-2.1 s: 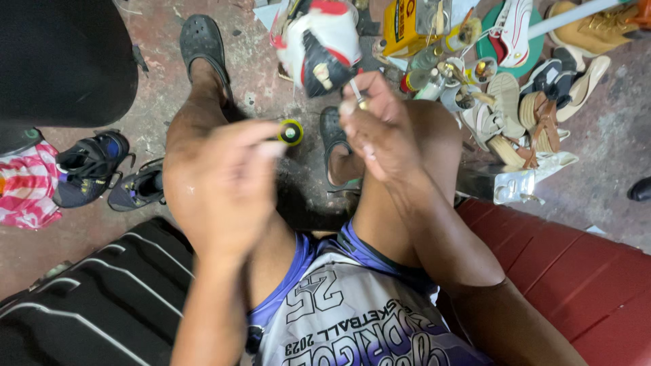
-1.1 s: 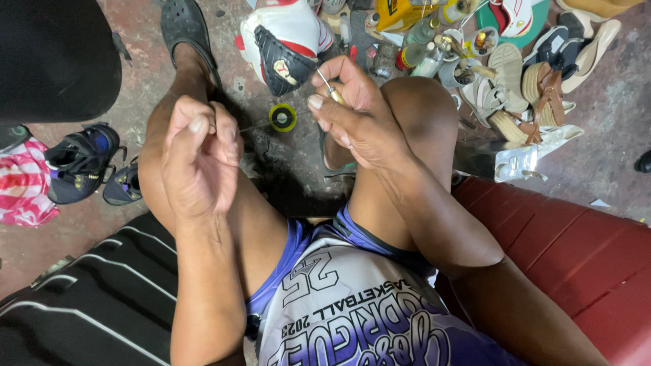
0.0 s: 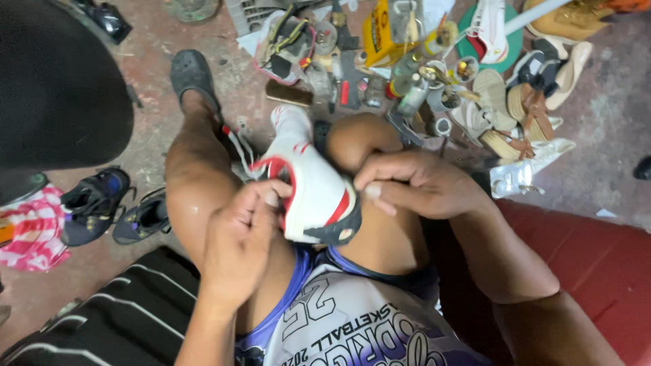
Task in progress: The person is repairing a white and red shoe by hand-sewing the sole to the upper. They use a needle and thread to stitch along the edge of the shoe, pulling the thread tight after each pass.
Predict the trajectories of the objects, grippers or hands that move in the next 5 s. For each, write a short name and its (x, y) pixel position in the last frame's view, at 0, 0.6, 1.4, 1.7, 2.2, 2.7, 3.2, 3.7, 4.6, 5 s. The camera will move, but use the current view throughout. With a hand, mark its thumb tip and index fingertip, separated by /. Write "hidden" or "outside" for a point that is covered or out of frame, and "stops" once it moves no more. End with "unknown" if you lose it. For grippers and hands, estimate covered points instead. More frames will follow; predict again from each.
white and red shoe: (310, 183) (297, 232) (294, 236) (293, 236) (285, 240) (285, 237) (259, 218) (240, 190) (267, 205) (280, 229)
stitching awl: (332, 186) (363, 265) (357, 270) (358, 267) (365, 265) (372, 262) (426, 203) (388, 229) (315, 279) (337, 271)
black sewing thread: hidden hidden hidden hidden (373, 240) (372, 239) (371, 239) (351, 190) stops
left hand: (271, 202)/(284, 198) (313, 281)/(322, 274) (316, 291)/(321, 282) (307, 293)/(316, 287) (302, 293)/(311, 285) (293, 305)/(306, 292) (292, 287)/(295, 268) (244, 285)/(249, 242) (280, 294)/(289, 265) (322, 310)/(316, 292)
right hand: (372, 191)/(359, 194) (369, 265)/(367, 262) (361, 280)/(367, 269) (358, 280)/(372, 263) (414, 165)/(424, 164) (361, 284)/(348, 253) (406, 218)/(402, 213) (377, 223)/(363, 223) (351, 280)/(315, 269) (354, 268)/(336, 266)

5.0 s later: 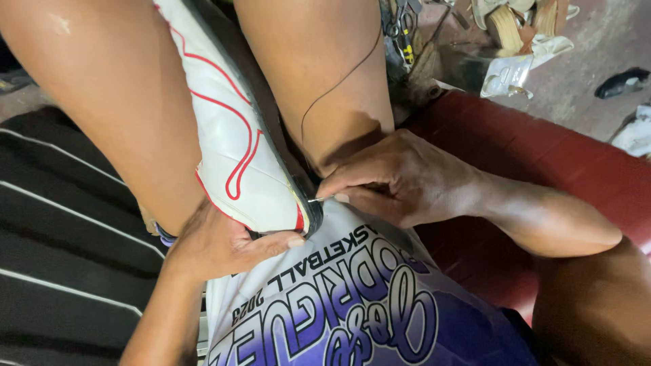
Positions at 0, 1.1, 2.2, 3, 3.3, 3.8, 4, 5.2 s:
white and red shoe: (244, 127) (247, 135) (245, 145) (241, 137) (243, 131) (236, 129) (236, 127) (224, 129)
stitching awl: (325, 198) (325, 201) (332, 196) (342, 191) (326, 197) (324, 202) (325, 203) hidden
black sewing thread: (341, 81) (341, 81) (341, 81) (335, 99) (343, 93) (338, 91) (340, 90) (339, 177)
left hand: (296, 243)/(289, 219) (307, 238)/(301, 223) (255, 244)/(258, 227) (220, 262)/(219, 251) (239, 215)/(250, 220) (267, 222)/(268, 207) (267, 219)/(269, 200) (254, 228)/(252, 218)
right hand: (348, 197)/(325, 192) (344, 211)/(328, 192) (337, 198)/(335, 194) (348, 192)/(340, 192) (337, 198)/(328, 193) (343, 210)/(329, 192) (340, 209)/(328, 193) (363, 171)/(406, 153)

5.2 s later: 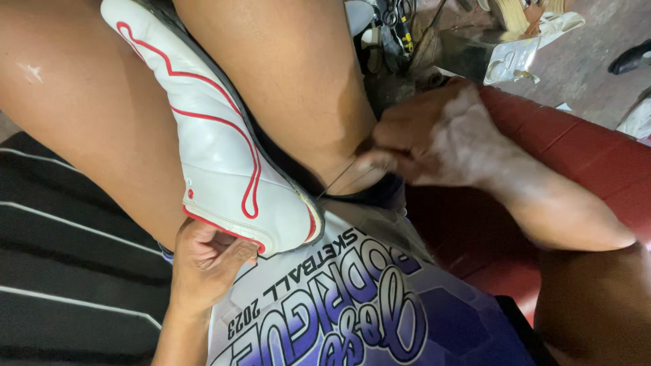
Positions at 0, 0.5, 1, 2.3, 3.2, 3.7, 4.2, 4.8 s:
white and red shoe: (219, 142) (206, 126) (211, 121) (208, 136) (227, 136) (226, 136) stops
stitching awl: hidden hidden (369, 196) hidden (334, 193) (334, 189) (328, 194) (355, 179)
black sewing thread: (339, 178) (348, 175) (326, 192) (340, 141) (348, 99) (187, 222) (349, 100) (340, 115)
left hand: (257, 237)/(254, 227) (339, 239)/(321, 208) (293, 220)/(292, 183) (333, 232)/(289, 118) (247, 222)/(220, 247) (159, 223)/(141, 229) (247, 225)/(251, 219) (250, 222)/(258, 219)
right hand: (359, 175)/(401, 153) (353, 206)/(391, 175) (347, 229)/(347, 216) (360, 202)/(334, 170) (301, 235)/(289, 167) (302, 230)/(291, 163) (298, 236)/(283, 163) (349, 238)/(332, 148)

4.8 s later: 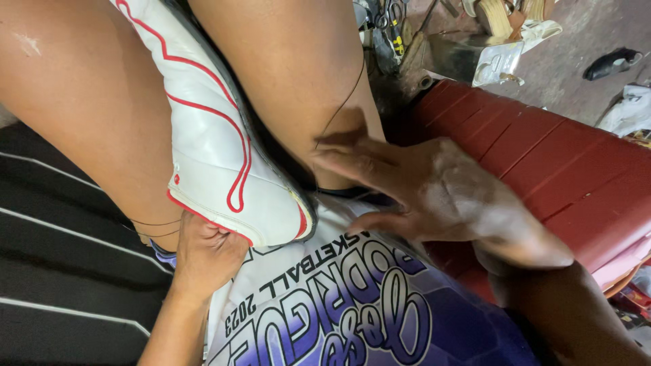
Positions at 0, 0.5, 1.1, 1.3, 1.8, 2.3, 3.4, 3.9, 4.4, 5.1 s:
white and red shoe: (219, 137) (219, 140) (214, 142) (211, 133) (197, 114) (193, 126) (216, 143) (223, 153) (228, 156) (233, 147)
stitching awl: (354, 177) (386, 160) (324, 157) (311, 152) (303, 180) (283, 216) (306, 200) (300, 204) (294, 207) (316, 193)
black sewing thread: (338, 114) (363, 100) (349, 101) (344, 97) (337, 111) (337, 111) (337, 111) (337, 111) (337, 111) (338, 103)
left hand: (246, 221)/(255, 218) (248, 233)/(248, 222) (250, 245)/(251, 224) (279, 228)/(268, 221) (230, 224)/(224, 177) (244, 229)/(248, 193) (292, 246)/(280, 223) (293, 247)/(288, 221) (292, 247)/(278, 222) (164, 224)/(175, 231)
right hand: (348, 237)/(333, 146) (355, 175)/(363, 180) (303, 171)/(320, 187) (310, 164)/(316, 186) (355, 181)/(323, 177) (324, 212)/(288, 208) (329, 204)/(304, 191) (328, 204)/(301, 194) (317, 209)/(308, 202) (323, 195)/(322, 187)

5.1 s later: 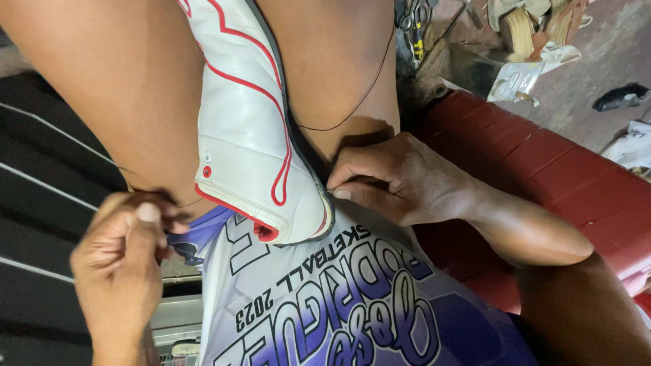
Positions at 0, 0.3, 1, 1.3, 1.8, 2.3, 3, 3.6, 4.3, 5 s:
white and red shoe: (252, 132) (241, 123) (243, 127) (240, 126) (239, 132) (239, 133) (237, 130) (239, 115) (243, 84) (242, 85)
stitching awl: (333, 191) (326, 189) (328, 197) (327, 194) (325, 198) hidden hidden hidden (338, 190) (367, 199)
black sewing thread: (361, 102) (350, 94) (355, 104) (357, 104) (359, 107) (360, 105) (352, 108) (342, 104) (360, 94) (360, 92)
left hand: (167, 205)/(176, 214) (223, 214)/(219, 204) (236, 208)/(245, 216) (260, 208)/(256, 216) (270, 219)/(271, 205) (266, 227)/(268, 204) (264, 221)/(268, 217) (270, 243)/(244, 230) (264, 205)/(256, 171) (337, 244)/(329, 146)
right hand: (340, 194)/(340, 186) (341, 189)/(332, 183) (342, 200)/(331, 186) (343, 208)/(333, 186) (343, 206)/(336, 191) (353, 206)/(329, 184) (331, 204)/(378, 172) (366, 194)/(422, 169) (325, 196)/(310, 171) (334, 241)/(330, 216)

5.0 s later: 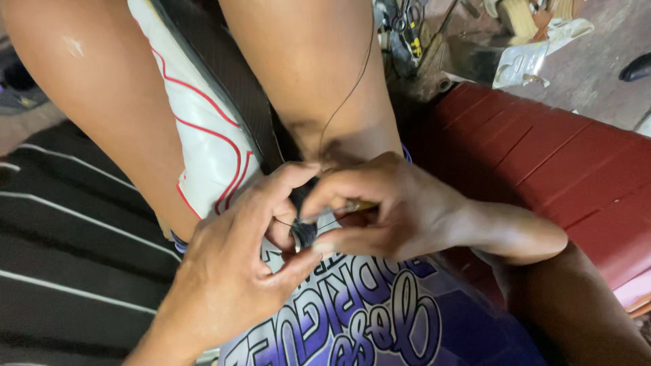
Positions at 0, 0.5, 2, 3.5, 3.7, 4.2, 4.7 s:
white and red shoe: (219, 122) (216, 142) (233, 139) (230, 139) (229, 144) (227, 141) (219, 120)
stitching awl: (351, 206) hidden (329, 191) (395, 145) (342, 156) (319, 166) hidden
black sewing thread: (341, 107) (349, 126) (348, 103) (350, 175) (340, 92) (339, 97) (371, 66)
left hand: (328, 250)/(306, 162) (328, 261)/(286, 154) (145, 241)/(141, 272) (256, 234)/(259, 225) (260, 232)/(264, 233) (273, 255)/(261, 217) (251, 217)/(244, 183)
right hand: (323, 248)/(319, 225) (489, 22)/outside (294, 232)/(289, 167) (382, 154)/(387, 174) (337, 172)/(347, 194) (305, 176)/(318, 191) (346, 164)/(327, 154)

